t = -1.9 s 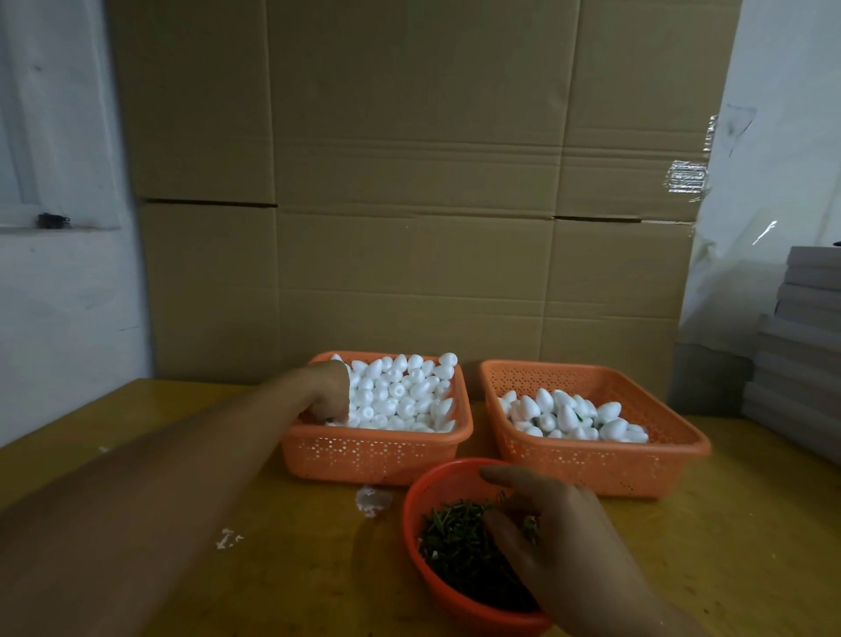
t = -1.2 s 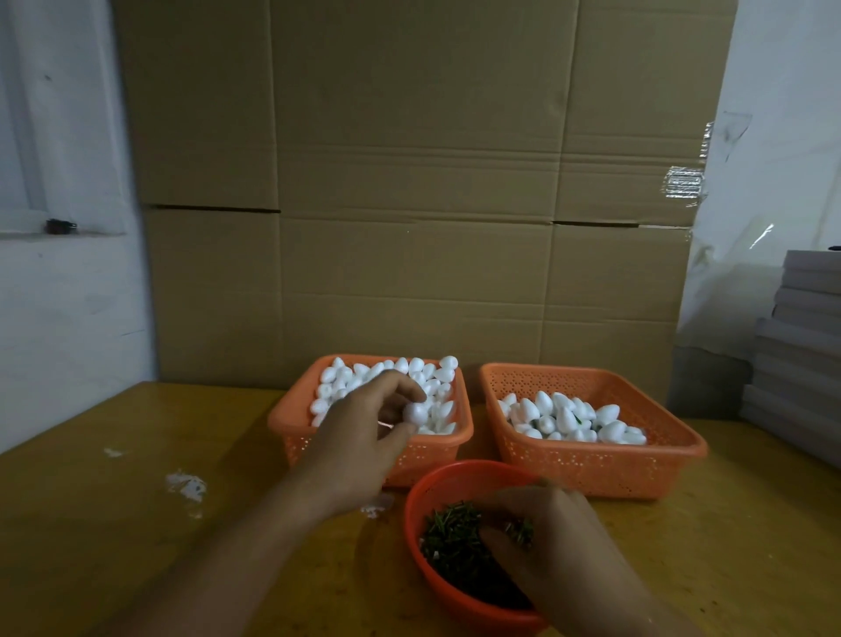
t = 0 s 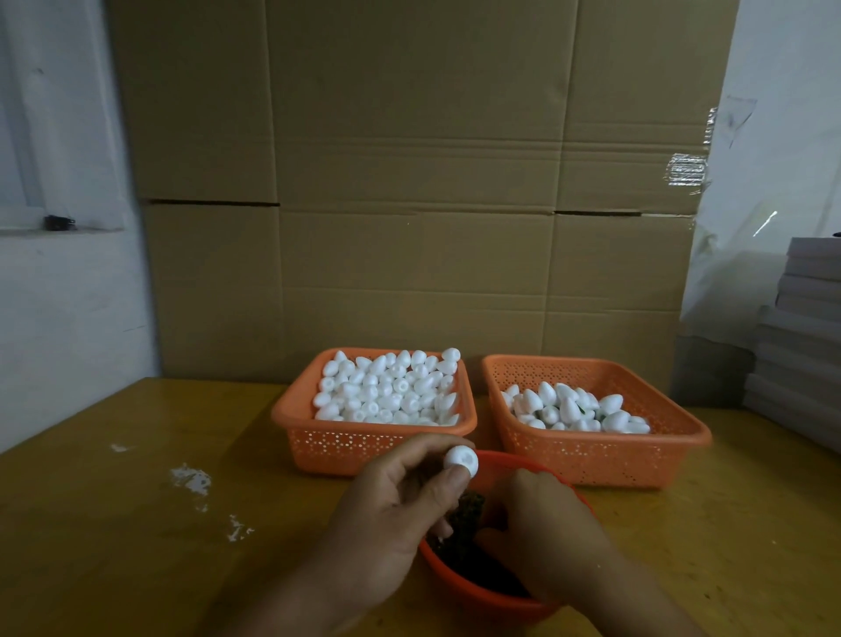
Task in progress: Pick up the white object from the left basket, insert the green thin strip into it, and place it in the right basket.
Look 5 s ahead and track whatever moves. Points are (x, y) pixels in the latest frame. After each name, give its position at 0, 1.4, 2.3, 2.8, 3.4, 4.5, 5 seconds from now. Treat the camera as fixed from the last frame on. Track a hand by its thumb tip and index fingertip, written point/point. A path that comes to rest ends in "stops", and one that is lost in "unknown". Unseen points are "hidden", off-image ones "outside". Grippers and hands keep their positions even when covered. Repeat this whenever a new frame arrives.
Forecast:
white foam bud: (461, 461) (428, 468) (429, 474) (432, 477) (450, 457) (451, 448) (483, 414)
thin green stem: hidden (478, 467) (451, 473) (451, 477) hidden hidden hidden
left hand: (471, 472)/(483, 455) (419, 437)/(454, 472) (422, 436)/(443, 481) (424, 438)/(450, 486) (455, 472)/(470, 457) (463, 464)/(475, 449) (461, 474)/(469, 428)
right hand: (483, 528)/(503, 542) (495, 484)/(490, 476) (461, 486)/(464, 480) (457, 491)/(457, 487) (458, 487)/(457, 482) (454, 489)/(442, 488) (484, 441)/(474, 455)

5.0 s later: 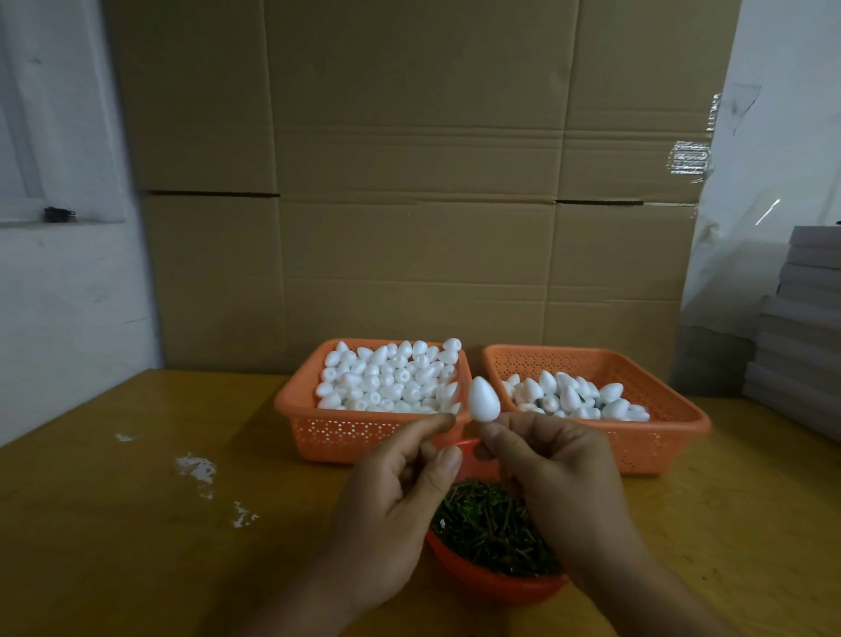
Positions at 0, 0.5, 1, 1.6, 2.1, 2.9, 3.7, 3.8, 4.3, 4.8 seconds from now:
white foam bud: (484, 401) (560, 345) (568, 363) hidden hidden hidden hidden hidden hidden hidden
white foam bud: hidden hidden hidden hidden hidden hidden hidden hidden (422, 377) (451, 440)
left hand: (462, 458)/(470, 414) (473, 476)/(481, 453) (478, 491)/(484, 453) (481, 497)/(486, 460) (468, 481)/(478, 477) (355, 382)/(375, 377) (378, 403)/(382, 393) (381, 397)/(384, 385) (425, 384)/(431, 373) (453, 457)/(458, 432)
right hand: (485, 427)/(475, 441) (566, 364)/(557, 379) (583, 377)/(583, 395) (582, 385)/(586, 396) (544, 385)/(539, 360) (480, 490)/(471, 488) (479, 491)/(476, 492) (479, 491)/(475, 491) (478, 492)/(470, 490) (490, 513)/(469, 498)

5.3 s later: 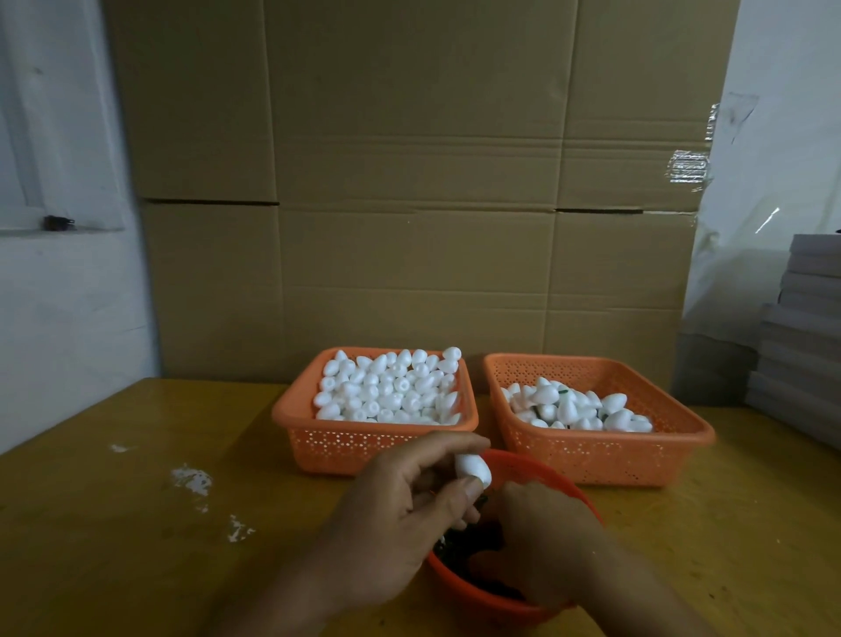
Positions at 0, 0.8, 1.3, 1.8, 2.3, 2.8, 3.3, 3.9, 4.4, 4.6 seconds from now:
white foam bud: (473, 470) (464, 469) (453, 450) (445, 446) (452, 458) (457, 464) (458, 445) (454, 441) stops
left hand: (478, 480)/(497, 440) (464, 451)/(473, 455) (462, 450)/(462, 444) (439, 432)/(460, 460) (448, 442)/(461, 470) (455, 449)/(466, 467) (466, 462)/(477, 436) (462, 448)/(469, 458) (470, 451)/(469, 459) (470, 450)/(469, 449)
right hand: (462, 552)/(480, 534) (491, 506)/(501, 531) (485, 474)/(457, 466) (482, 471)/(471, 460) (475, 483)/(462, 471) (471, 488)/(465, 483) (472, 472)/(468, 468) (457, 479)/(445, 492) stops

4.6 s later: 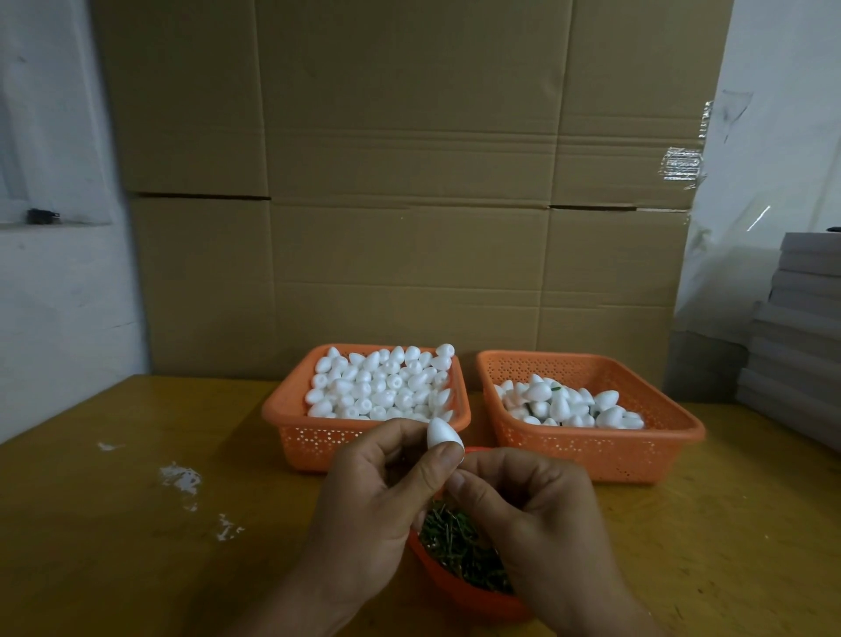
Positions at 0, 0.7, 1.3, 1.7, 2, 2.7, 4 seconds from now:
white foam bud: (444, 436) (562, 358) hidden hidden hidden hidden hidden
left hand: (461, 448)/(460, 447) (477, 484)/(483, 460) (483, 499)/(488, 472) (480, 494)/(489, 485) (460, 488)/(484, 485) (370, 380)/(376, 389) (414, 381)/(415, 361)
right hand: (445, 477)/(433, 484) (580, 378)/(564, 380) (599, 390)/(605, 405) (599, 381)/(576, 380) (545, 424)/(522, 393) (493, 477)/(477, 447) (487, 481)/(472, 452)

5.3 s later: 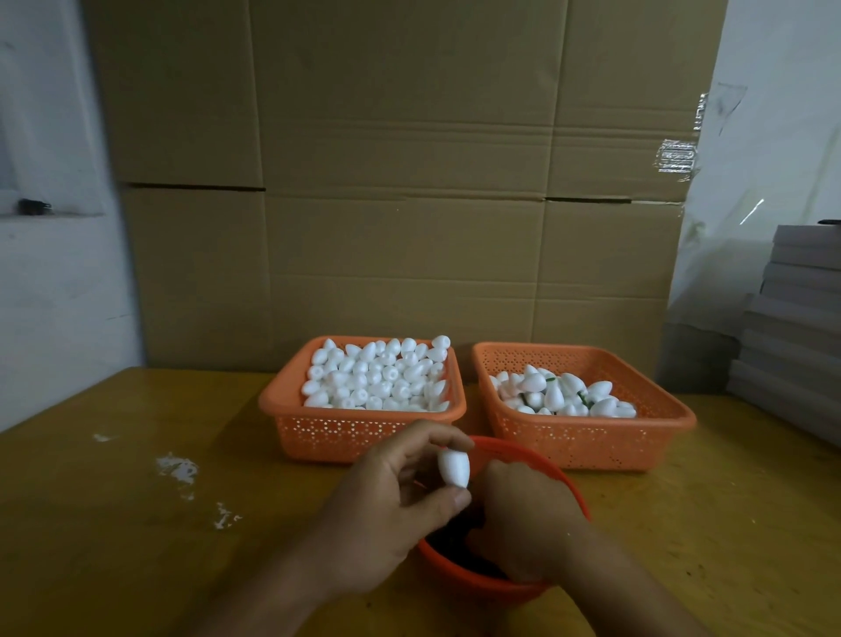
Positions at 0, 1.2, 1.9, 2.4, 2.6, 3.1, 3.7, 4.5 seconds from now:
white foam bud: (455, 468) (441, 447) (423, 437) (426, 443) (428, 445) (439, 451) (436, 435) (428, 439)
left hand: (468, 492)/(477, 453) (435, 440)/(455, 442) (419, 417)/(439, 438) (424, 419)/(440, 445) (428, 422)/(440, 448) (441, 437)/(445, 453) (456, 437)/(455, 438) (447, 448)/(448, 459)
right hand: (464, 520)/(471, 500) (458, 501)/(476, 499) (472, 450)/(456, 414) (458, 463)/(449, 450) (454, 463)/(449, 455) (452, 466)/(447, 467) (446, 464)/(443, 473) (436, 473)/(437, 486)

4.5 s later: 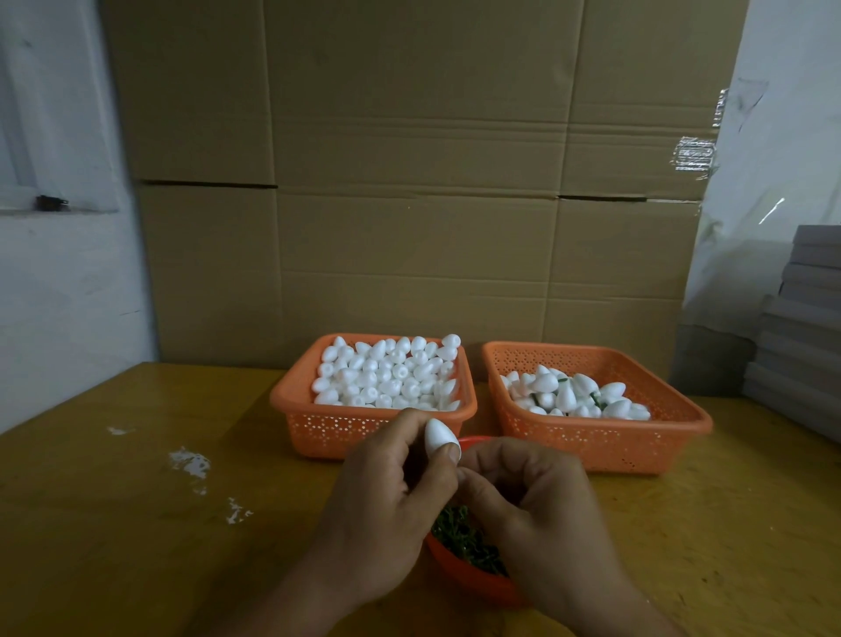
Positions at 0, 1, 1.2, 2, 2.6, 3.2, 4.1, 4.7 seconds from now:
white foam bud: (442, 439) (558, 365) (583, 363) hidden hidden hidden hidden hidden
left hand: (462, 448)/(462, 460) (486, 474)/(485, 443) (486, 475)/(486, 442) (491, 488)/(495, 485) (446, 431)/(425, 473) (435, 390)/(435, 376) (435, 398)/(424, 389) (461, 397)/(474, 381)
right hand: (449, 473)/(450, 487) (566, 381)/(559, 385) (592, 371)/(587, 383) (601, 378)/(593, 395) (522, 455)/(502, 446) (516, 455)/(501, 453) (510, 459)/(498, 462) (505, 470)/(492, 457)

